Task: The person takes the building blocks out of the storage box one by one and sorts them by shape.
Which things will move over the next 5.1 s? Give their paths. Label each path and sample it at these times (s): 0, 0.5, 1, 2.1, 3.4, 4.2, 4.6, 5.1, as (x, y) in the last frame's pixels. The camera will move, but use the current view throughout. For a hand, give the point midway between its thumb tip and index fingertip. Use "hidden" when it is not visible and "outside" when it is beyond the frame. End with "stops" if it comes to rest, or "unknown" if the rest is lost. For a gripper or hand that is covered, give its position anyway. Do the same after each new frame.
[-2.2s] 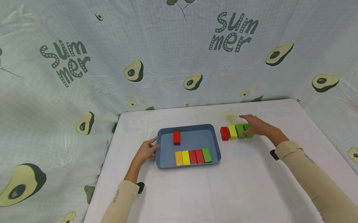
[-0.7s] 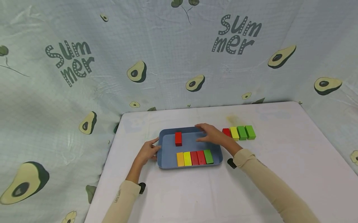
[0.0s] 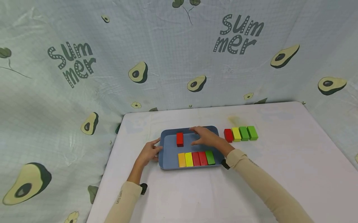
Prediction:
thick red block: (180, 139) (180, 139) (180, 139) (180, 139) (196, 132) (211, 126) (217, 125) (226, 124)
right hand: (187, 137) (183, 138) (181, 137) (180, 139) (196, 133) (211, 126) (216, 125) (225, 124)

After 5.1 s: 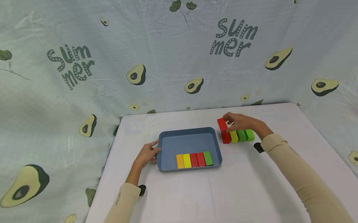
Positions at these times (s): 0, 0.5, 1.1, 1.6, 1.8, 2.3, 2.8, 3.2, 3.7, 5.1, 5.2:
thick red block: (223, 125) (235, 123) (248, 123) (259, 128) (259, 130) stops
right hand: (222, 125) (234, 124) (246, 123) (257, 128) (258, 130) (258, 134) (257, 133) (258, 129) (245, 132) (209, 150) (208, 151)

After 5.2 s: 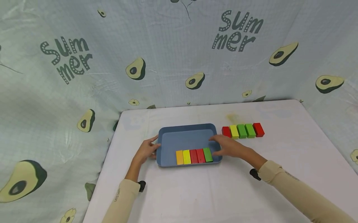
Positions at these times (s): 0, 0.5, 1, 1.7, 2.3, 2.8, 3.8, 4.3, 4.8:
flat green block: (208, 155) (208, 155) (208, 155) (209, 154) (215, 145) (225, 145) (231, 152) stops
right hand: (208, 148) (207, 154) (207, 155) (208, 154) (214, 146) (224, 146) (228, 152) (220, 147) (206, 150)

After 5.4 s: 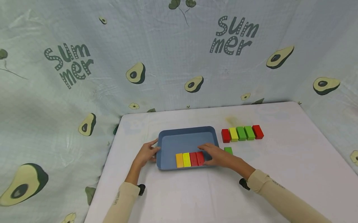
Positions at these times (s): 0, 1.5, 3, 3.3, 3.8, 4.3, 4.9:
flat red block: (200, 159) (200, 158) (223, 147) (231, 146) (238, 151) stops
right hand: (198, 157) (200, 158) (222, 147) (230, 147) (236, 151) (237, 153) (231, 148)

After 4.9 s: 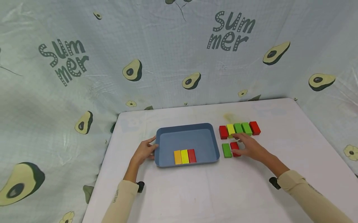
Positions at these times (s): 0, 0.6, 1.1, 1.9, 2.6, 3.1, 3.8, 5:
flat red block: (192, 156) (192, 156) (192, 156) (192, 156) (191, 155) (194, 152) (208, 146) (235, 142)
right hand: (229, 144) (206, 145) (195, 153) (191, 156) (190, 156) (192, 153) (206, 148) (235, 143)

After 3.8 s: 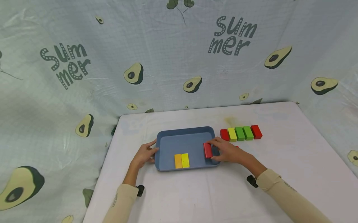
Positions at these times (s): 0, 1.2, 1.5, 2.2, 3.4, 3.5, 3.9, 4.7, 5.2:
flat red block: (208, 150) (236, 147) (243, 146) (245, 151) stops
right hand: (206, 152) (236, 147) (241, 147) (243, 151) (226, 138) (220, 137) (200, 144) (187, 159) (185, 160)

